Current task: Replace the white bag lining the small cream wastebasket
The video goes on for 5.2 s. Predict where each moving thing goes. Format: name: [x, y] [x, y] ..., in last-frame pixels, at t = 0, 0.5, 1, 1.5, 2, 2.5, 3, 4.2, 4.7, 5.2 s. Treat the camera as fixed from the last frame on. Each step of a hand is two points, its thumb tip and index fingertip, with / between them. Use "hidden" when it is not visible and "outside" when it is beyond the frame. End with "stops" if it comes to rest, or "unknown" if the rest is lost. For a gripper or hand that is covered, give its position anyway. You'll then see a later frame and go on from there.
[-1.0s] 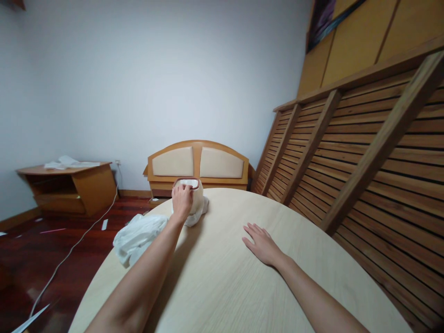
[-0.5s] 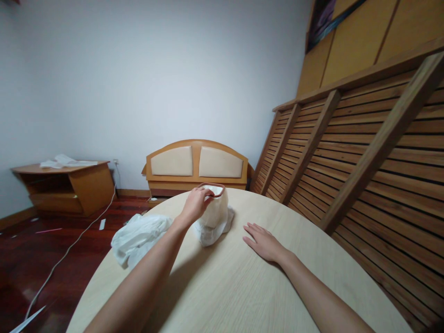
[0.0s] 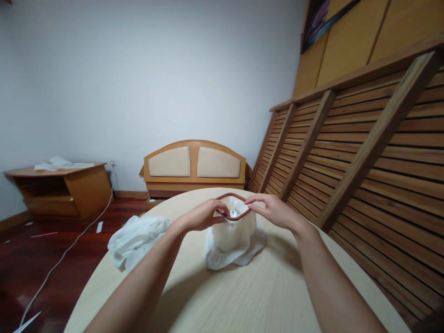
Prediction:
small cream wastebasket: [232, 229] [242, 246] [244, 249] [243, 249] [244, 250] [243, 254] [243, 255] [233, 249] stops
white plastic bag: [234, 244] [244, 262] [247, 267] [246, 268] [247, 269] [244, 276] [244, 278] [236, 269] stops
brown square rim ring: [232, 207] [239, 215] [242, 218] [240, 218] [241, 219] [245, 229] [245, 229] [233, 222] stops
left hand: [231, 221]/[231, 221] [234, 237]/[235, 203] [237, 240]/[235, 201] [237, 242]/[233, 196] [236, 245]/[234, 197] [230, 212]/[229, 213] [228, 212]/[229, 214] [222, 208]/[222, 210] stops
right hand: [247, 204]/[243, 205] [241, 234]/[238, 231] [244, 239]/[238, 207] [238, 239]/[236, 213] [239, 241]/[239, 217] [248, 212]/[246, 215] [248, 210]/[247, 215] [253, 226]/[249, 229] [250, 238]/[250, 243] [251, 238]/[251, 243]

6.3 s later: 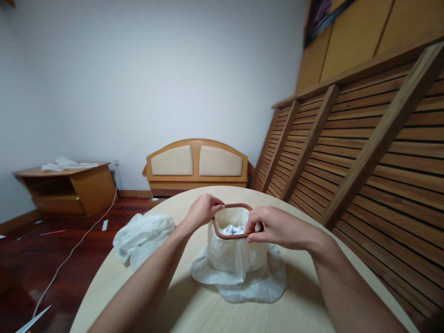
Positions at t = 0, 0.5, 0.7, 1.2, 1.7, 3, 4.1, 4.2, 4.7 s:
brown square rim ring: [234, 221] [242, 222] [244, 223] [244, 223] [243, 222] [242, 219] [240, 216] stops
right hand: [248, 240]/[248, 240] [252, 212]/[255, 219] [255, 213]/[255, 218] [258, 210]/[256, 215] [255, 208]/[254, 211] [258, 208]/[258, 215] [243, 238]/[239, 244] [244, 228]/[241, 235] [257, 204]/[258, 211]

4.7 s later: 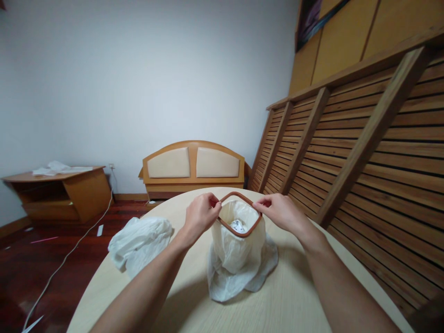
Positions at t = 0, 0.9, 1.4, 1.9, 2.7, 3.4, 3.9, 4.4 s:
white plastic bag: [240, 262] [240, 263] [240, 261] [242, 260] [242, 257] [241, 251] [241, 250] [240, 247]
brown square rim ring: [239, 215] [240, 214] [246, 207] [254, 212] [285, 213] [287, 227] [286, 224] [292, 222]
left hand: [219, 203]/[218, 207] [219, 205]/[218, 208] [232, 201]/[232, 195] [246, 222]/[248, 224] [248, 241]/[250, 238] [240, 233]/[240, 234] [238, 232]/[240, 232] [236, 229]/[238, 230]
right hand: [254, 204]/[254, 211] [255, 203]/[256, 210] [262, 199]/[264, 206] [263, 202]/[266, 209] [299, 212]/[301, 214] [289, 220]/[289, 221] [274, 228]/[270, 227] [276, 219]/[271, 213]

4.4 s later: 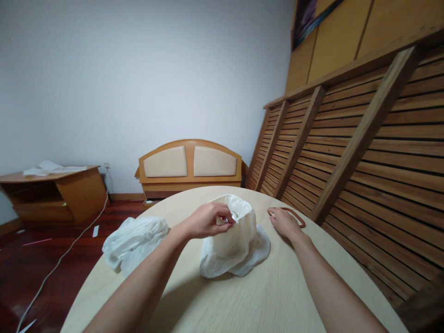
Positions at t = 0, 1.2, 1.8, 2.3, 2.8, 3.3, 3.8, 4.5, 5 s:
small cream wastebasket: [232, 232] [229, 216] [226, 212] [225, 213] [224, 212] [224, 212] [226, 218] [230, 223] [230, 225]
white plastic bag: [234, 244] [229, 227] [231, 210] [228, 211] [229, 210] [230, 211] [231, 218] [234, 221] [238, 216]
left hand: [231, 226]/[233, 227] [214, 207]/[217, 209] [232, 224]/[230, 218] [230, 208]/[228, 210] [211, 206]/[212, 204] [214, 206]/[215, 204] [218, 213]/[218, 212] [203, 214]/[205, 212] [204, 193]/[207, 196]
right hand: [271, 216]/[267, 211] [258, 248]/[254, 246] [242, 212]/[245, 216] [237, 209]/[236, 210] [246, 194]/[244, 200] [242, 203]/[239, 205] [242, 209]/[242, 213] [252, 198]/[250, 203] [256, 203]/[255, 210]

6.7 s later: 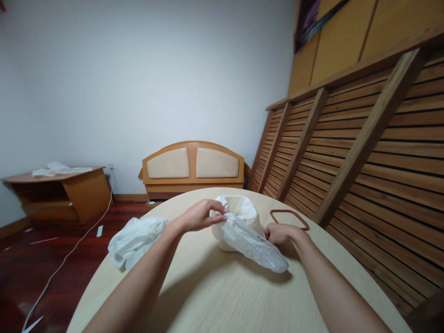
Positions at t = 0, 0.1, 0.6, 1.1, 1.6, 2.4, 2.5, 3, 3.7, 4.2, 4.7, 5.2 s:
white plastic bag: [246, 236] [246, 236] [251, 223] [255, 214] [252, 218] [251, 222] [251, 220] [251, 210] [247, 206] [243, 211] [241, 212] [241, 216]
left hand: [229, 220]/[228, 219] [229, 220]/[228, 220] [228, 220]/[227, 220] [228, 219]/[228, 216] [217, 198]/[211, 205] [209, 196]/[207, 200] [207, 194]/[207, 197] [198, 191]/[202, 188] [193, 182]/[194, 184] [202, 182]/[201, 181] [197, 186]/[198, 187] [199, 189]/[199, 191]
right hand: [272, 248]/[270, 249] [271, 245]/[271, 247] [269, 200]/[269, 205] [280, 176]/[280, 180] [271, 186]/[274, 183] [266, 192]/[265, 196] [269, 189]/[268, 193] [288, 189]/[284, 188] [299, 183]/[303, 181] [260, 202]/[257, 191] [256, 211]/[251, 210] [257, 212]/[255, 211]

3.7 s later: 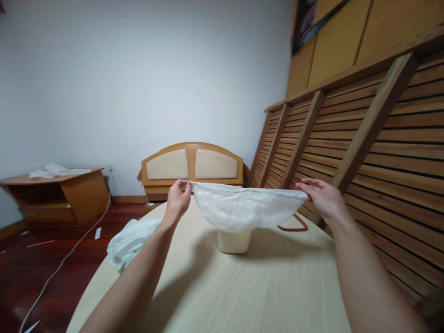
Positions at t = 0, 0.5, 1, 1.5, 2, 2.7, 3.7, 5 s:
white plastic bag: [245, 206] [242, 212] [239, 212] [239, 216] [239, 217] [238, 218] [242, 219] [236, 219]
left hand: [192, 183]/[192, 185] [201, 183]/[199, 182] [196, 188]/[196, 188] [198, 190]/[198, 192] stops
right hand: [296, 184]/[299, 182] [258, 203]/[255, 192] [254, 212]/[249, 211] [254, 212]/[253, 212] [258, 214]/[256, 214] [263, 222]/[259, 216] [266, 219]/[268, 219] [253, 224]/[255, 225]

